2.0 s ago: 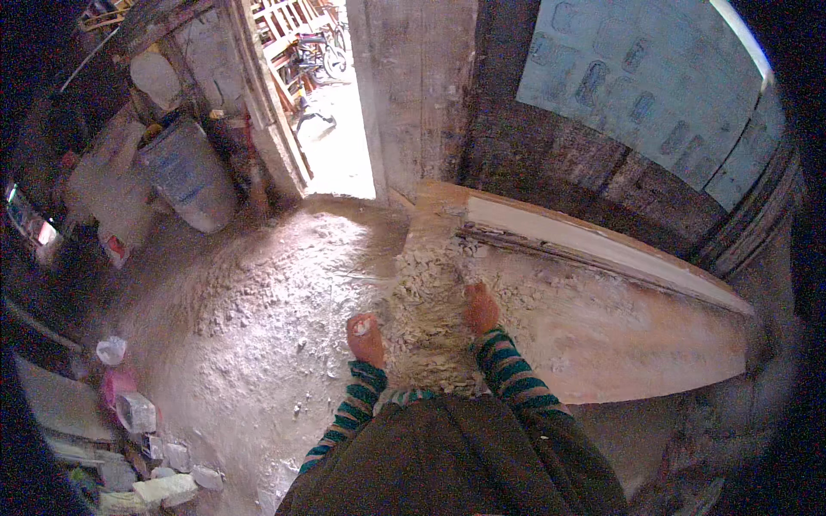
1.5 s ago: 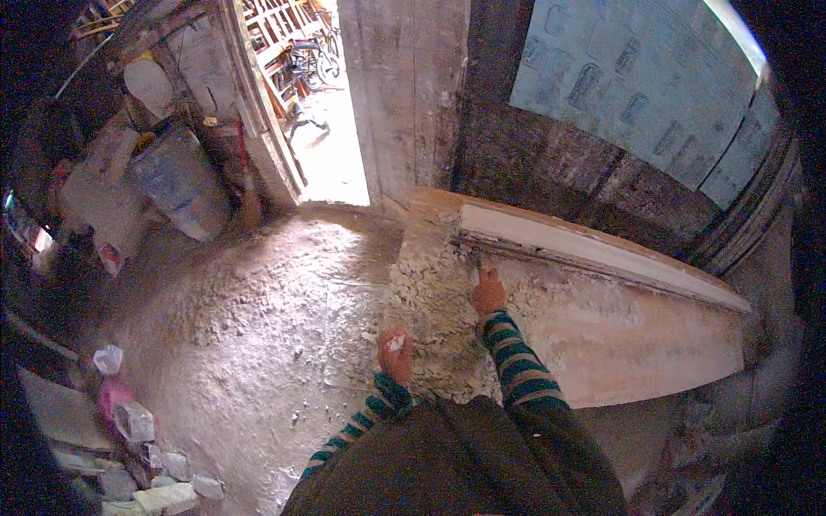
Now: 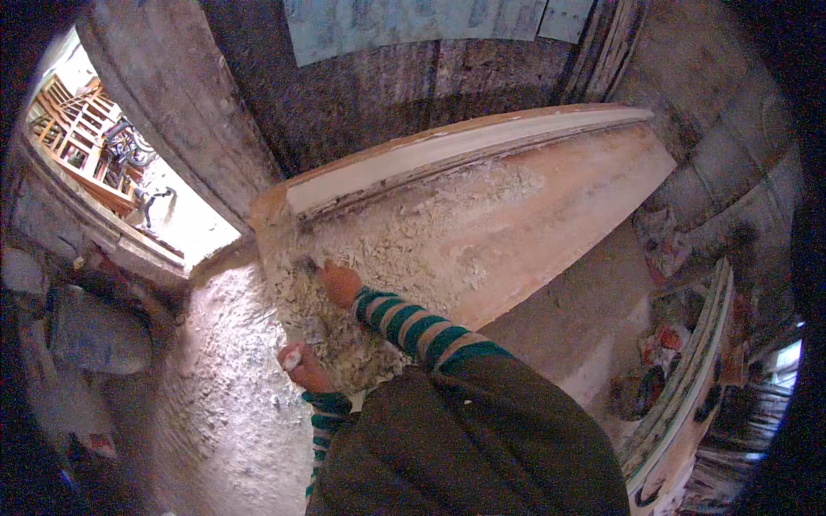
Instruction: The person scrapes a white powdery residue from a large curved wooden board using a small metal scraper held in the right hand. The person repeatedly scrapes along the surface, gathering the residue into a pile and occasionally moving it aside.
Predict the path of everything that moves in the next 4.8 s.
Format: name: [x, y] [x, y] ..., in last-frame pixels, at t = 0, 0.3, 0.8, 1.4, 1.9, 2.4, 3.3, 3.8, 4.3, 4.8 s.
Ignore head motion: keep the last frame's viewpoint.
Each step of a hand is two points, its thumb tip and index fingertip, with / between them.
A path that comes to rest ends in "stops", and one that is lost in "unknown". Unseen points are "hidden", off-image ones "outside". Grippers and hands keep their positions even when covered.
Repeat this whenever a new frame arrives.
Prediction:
small metal scraper: [315, 267] [310, 306] [378, 269] [381, 300] [385, 276] [406, 260] [388, 284] [437, 307] [400, 347] [469, 301]
white-handled paintbrush: [298, 352] [284, 364] [336, 330] [296, 354] [328, 346] [337, 342] [322, 343] [369, 341] [301, 356] [364, 343]
left hand: [299, 346]/[293, 348] [288, 357]/[283, 361] [329, 341]/[325, 342] [296, 354]/[291, 359] [326, 346]/[322, 347] [340, 341]/[331, 343] [317, 347]/[308, 349] [367, 342]/[359, 339] [299, 355]/[292, 356] [358, 343]/[350, 345]
right hand: [328, 285]/[323, 275] [329, 322]/[319, 312] [388, 292]/[384, 274] [381, 304]/[376, 288] [394, 300]/[392, 284] [415, 282]/[416, 268] [407, 306]/[402, 291] [440, 328]/[445, 311] [401, 359]/[405, 338] [475, 327]/[478, 312]

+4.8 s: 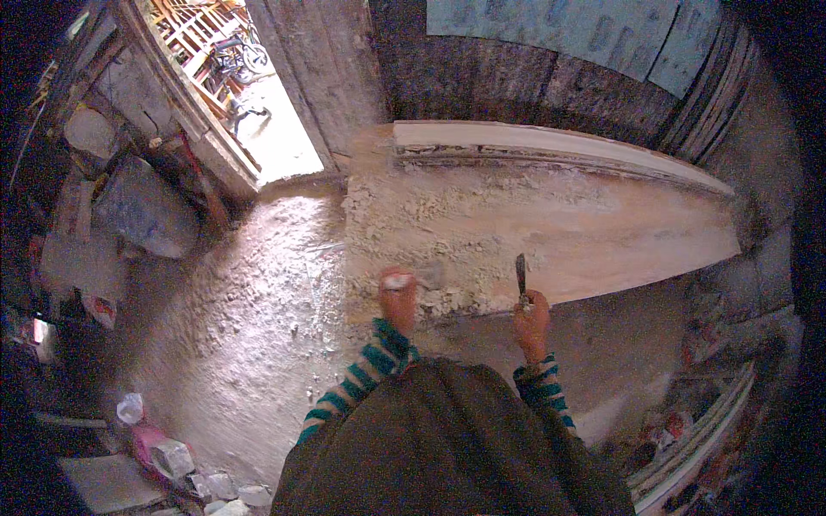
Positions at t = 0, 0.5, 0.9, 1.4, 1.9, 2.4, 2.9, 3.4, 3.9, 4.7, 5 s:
small metal scraper: [521, 280] [554, 309] [542, 312] [548, 318] [542, 322] [449, 325] [476, 307] [517, 312] [567, 265] [559, 241] [559, 243]
white-handled paintbrush: [417, 277] [419, 286] [369, 266] [419, 276] [320, 269] [368, 302] [390, 310] [341, 274] [539, 248] [490, 243] [404, 258]
left hand: [411, 275]/[403, 274] [414, 278]/[407, 276] [363, 261]/[358, 256] [418, 270]/[411, 265] [321, 266]/[314, 264] [361, 294]/[354, 291] [388, 304]/[382, 300] [342, 270]/[337, 266] [541, 249]/[534, 243] [488, 242]/[480, 237] [396, 256]/[385, 251]
right hand: [518, 307]/[526, 293] [551, 333]/[560, 320] [543, 337]/[549, 323] [544, 344]/[552, 330] [542, 347]/[549, 333] [461, 336]/[462, 328] [486, 324]/[488, 316] [523, 332]/[525, 325] [575, 280]/[575, 275] [571, 257]/[569, 251] [570, 261]/[570, 255]

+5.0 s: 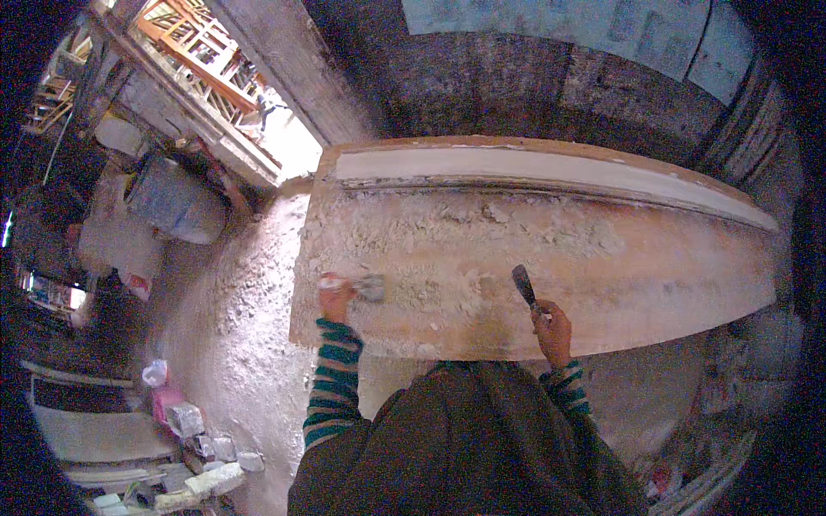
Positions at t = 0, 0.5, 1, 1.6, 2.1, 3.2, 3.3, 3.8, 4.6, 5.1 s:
small metal scraper: [527, 289] [520, 289] [514, 295] [456, 298] [442, 310] [446, 312] [447, 313] [446, 319] [458, 318] [471, 325]
white-handled paintbrush: [355, 286] [424, 255] [280, 263] [328, 295] [329, 302] [279, 288] [289, 279] [287, 268] [280, 265] [344, 194]
left hand: [347, 284]/[337, 278] [417, 250]/[409, 245] [281, 259]/[274, 257] [321, 290]/[312, 286] [325, 297]/[320, 294] [277, 285]/[272, 285] [285, 278]/[280, 277] [286, 265]/[282, 262] [276, 262]/[270, 263] [340, 191]/[334, 196]
right hand: [535, 313]/[538, 304] [529, 313]/[532, 305] [521, 318]/[526, 312] [473, 322]/[476, 312] [458, 331]/[461, 320] [462, 336]/[463, 325] [462, 337]/[465, 326] [459, 339]/[465, 328] [469, 341]/[473, 330] [479, 349]/[486, 340]

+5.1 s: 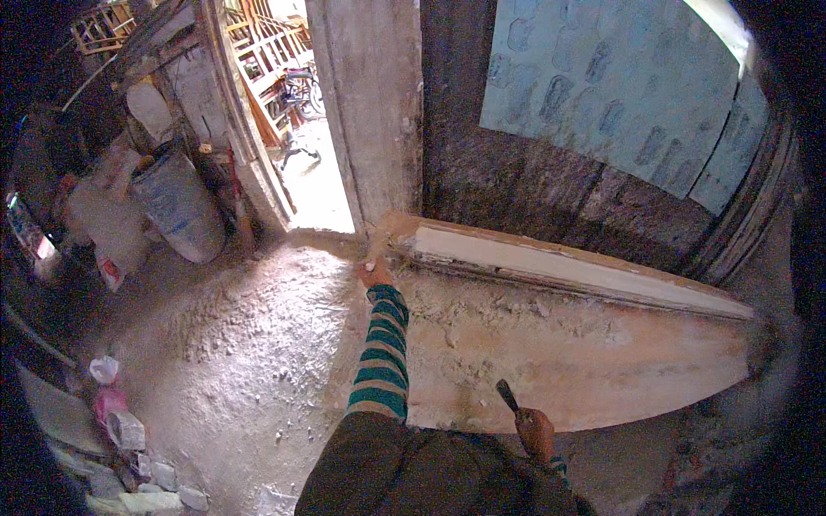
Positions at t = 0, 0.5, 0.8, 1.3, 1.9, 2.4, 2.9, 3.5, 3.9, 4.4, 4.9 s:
small metal scraper: [510, 399] [489, 399] [486, 395] [524, 400] [623, 354] [620, 355] [619, 340] [627, 334] [592, 322] [601, 329] [613, 334]
white-handled paintbrush: [379, 262] [333, 310] [323, 323] [322, 339] [528, 378] [565, 390] [566, 396] [580, 389] [573, 388] stops
left hand: [377, 257]/[368, 261] [333, 308]/[327, 309] [319, 324]/[311, 327] [320, 340]/[315, 338] [514, 380]/[506, 377] [559, 389]/[550, 386] [558, 396]/[551, 395] [572, 388]/[567, 388] [571, 386]/[565, 385] [570, 384]/[564, 384] [567, 384]/[559, 382]
right hand: [517, 419]/[522, 411] [499, 421]/[504, 410] [497, 418]/[501, 408] [529, 419]/[536, 407] [629, 368]/[628, 359] [626, 365]/[624, 363] [626, 346]/[631, 339] [633, 340]/[639, 337] [598, 323]/[603, 320] [608, 331]/[613, 328] [623, 337]/[627, 336]

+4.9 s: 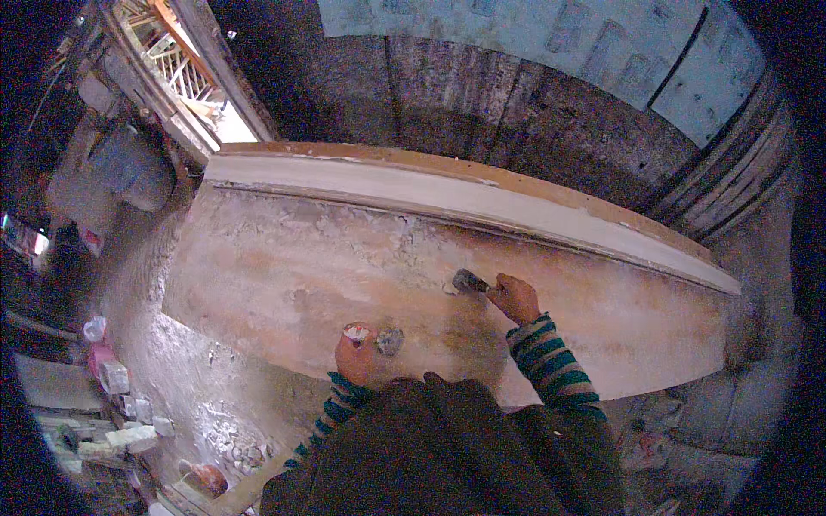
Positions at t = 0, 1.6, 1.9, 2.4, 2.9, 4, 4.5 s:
small metal scraper: [475, 284] [412, 258] [476, 283] [460, 286] [440, 271] [462, 289] [423, 290]
right hand: [489, 292]/[502, 291] [427, 264]/[434, 257] [490, 288]/[503, 283] [477, 291]/[493, 287] [456, 277]/[470, 273] [468, 297]/[483, 295] [432, 292]/[445, 289]

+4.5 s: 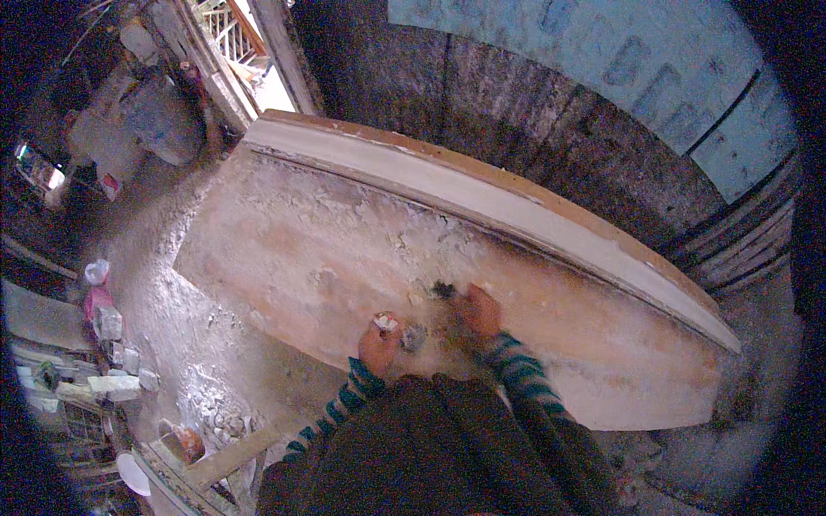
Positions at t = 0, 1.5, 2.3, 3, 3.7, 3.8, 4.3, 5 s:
small metal scraper: [448, 293] [512, 323] [511, 328] [520, 348] [451, 359] [438, 342] [467, 385] [497, 376]
white-handled paintbrush: [401, 330] [309, 246] [313, 273] [380, 318] [385, 323] [349, 319] [305, 360] [468, 386]
left hand: [398, 326]/[395, 321] [313, 242]/[308, 239] [319, 271]/[313, 264] [385, 312]/[378, 308] [382, 323]/[372, 316] [347, 319]/[337, 314] [302, 361]/[289, 355] [462, 386]/[459, 373]
right hand: [457, 297]/[470, 295] [523, 341]/[535, 346] [524, 346]/[535, 352] [531, 367]/[541, 374] [461, 372]/[470, 372] [446, 357]/[456, 357] [478, 395]/[491, 395] [503, 394]/[513, 398]

